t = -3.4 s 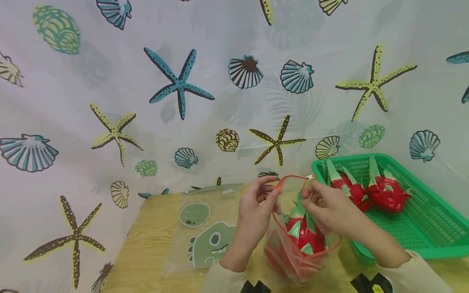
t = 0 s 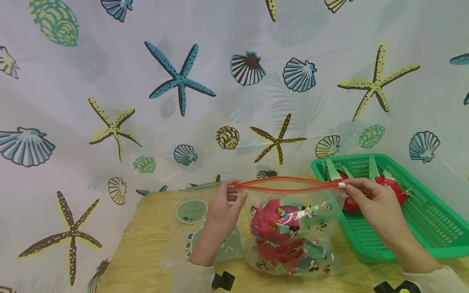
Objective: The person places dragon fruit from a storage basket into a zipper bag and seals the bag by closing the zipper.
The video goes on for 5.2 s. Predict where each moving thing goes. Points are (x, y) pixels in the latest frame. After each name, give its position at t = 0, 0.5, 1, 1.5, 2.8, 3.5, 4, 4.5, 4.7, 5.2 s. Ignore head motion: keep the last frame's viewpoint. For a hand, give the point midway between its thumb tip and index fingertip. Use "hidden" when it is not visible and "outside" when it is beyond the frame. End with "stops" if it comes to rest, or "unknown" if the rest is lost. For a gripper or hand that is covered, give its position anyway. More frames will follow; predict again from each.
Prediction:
clear cartoon-print bag with red zipper, containing dragon fruit: (290, 230) (292, 233) (295, 234) (279, 229) (271, 224) (267, 220) (267, 225) (267, 224) (267, 223) (267, 231)
left hand: (244, 185) (251, 180) (277, 181) (323, 189) (331, 192) (329, 187) (330, 192) unknown
right hand: (340, 182) (338, 185) (333, 183) (331, 182) (333, 195) stops

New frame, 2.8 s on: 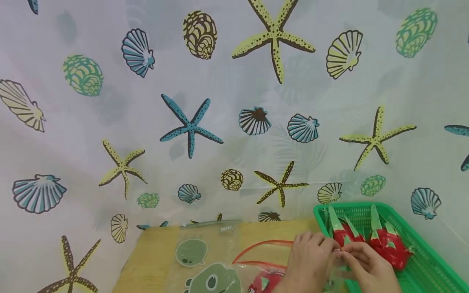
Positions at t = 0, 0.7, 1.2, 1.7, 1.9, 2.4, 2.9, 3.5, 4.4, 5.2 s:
clear cartoon-print bag with red zipper, containing dragon fruit: (274, 275) (270, 269) (270, 276) (270, 275) (271, 274) (270, 283) (267, 285) (271, 292) outside outside

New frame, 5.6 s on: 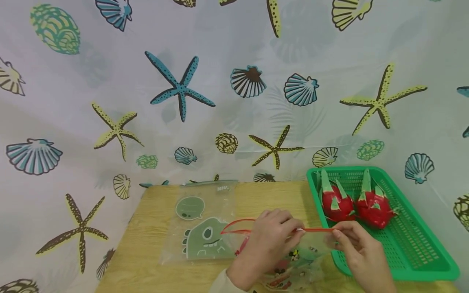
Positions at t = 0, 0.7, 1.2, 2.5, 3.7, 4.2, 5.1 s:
clear cartoon-print bag with red zipper, containing dragon fruit: (287, 264) (286, 259) (286, 258) (283, 255) (285, 240) (283, 226) (281, 216)
left hand: (301, 226) (281, 229) (268, 227) (235, 225) (266, 226) (265, 207) (258, 198)
right hand: (330, 225) (332, 227) (335, 226) (338, 224) (313, 239) (273, 247) (271, 222)

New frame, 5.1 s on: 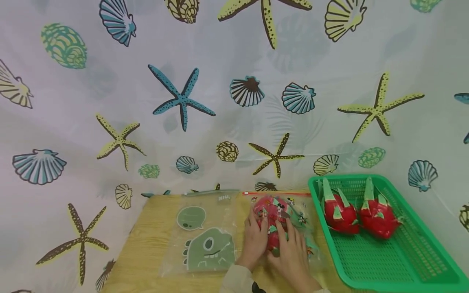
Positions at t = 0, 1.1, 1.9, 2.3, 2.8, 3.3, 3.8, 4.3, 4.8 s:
clear cartoon-print bag with red zipper, containing dragon fruit: (280, 226) (289, 226) stops
translucent zipper bag with green dinosaur print: (202, 233) (203, 233) (205, 241) (209, 235) (207, 218) (204, 209) (212, 206) (241, 222) (257, 240)
left hand: (258, 207) (192, 229) (177, 240) (183, 234) (189, 231) (192, 235) (213, 247) (232, 256) (234, 270)
right hand: (271, 232) (234, 252) (235, 249) (245, 244) (246, 238) (247, 232) (238, 228) (247, 215) (281, 209)

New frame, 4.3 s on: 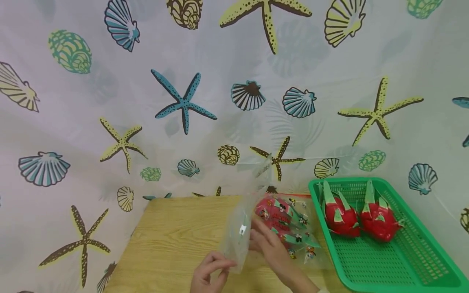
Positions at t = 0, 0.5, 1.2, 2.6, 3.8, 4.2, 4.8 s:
translucent zipper bag with green dinosaur print: (242, 224) (258, 243) (250, 243) (268, 248) (262, 249) stops
left hand: (233, 258) (235, 273) (274, 246) (250, 241) (258, 237) stops
right hand: (248, 217) (282, 211) (276, 235) (307, 241) (329, 202) (331, 199) (331, 206)

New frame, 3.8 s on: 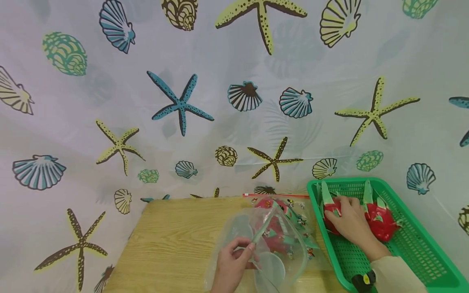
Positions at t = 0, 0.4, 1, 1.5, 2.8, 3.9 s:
translucent zipper bag with green dinosaur print: (260, 251) (260, 250) (260, 250) (259, 250) (257, 251) (245, 247)
red dragon fruit with green leaves: (337, 216) (335, 216) (337, 216) (343, 214) (341, 222) (294, 252)
left hand: (256, 238) (255, 239) (255, 239) (255, 240) (254, 238) (265, 239)
right hand: (328, 202) (329, 199) (329, 206) (338, 204) (345, 215) (307, 241)

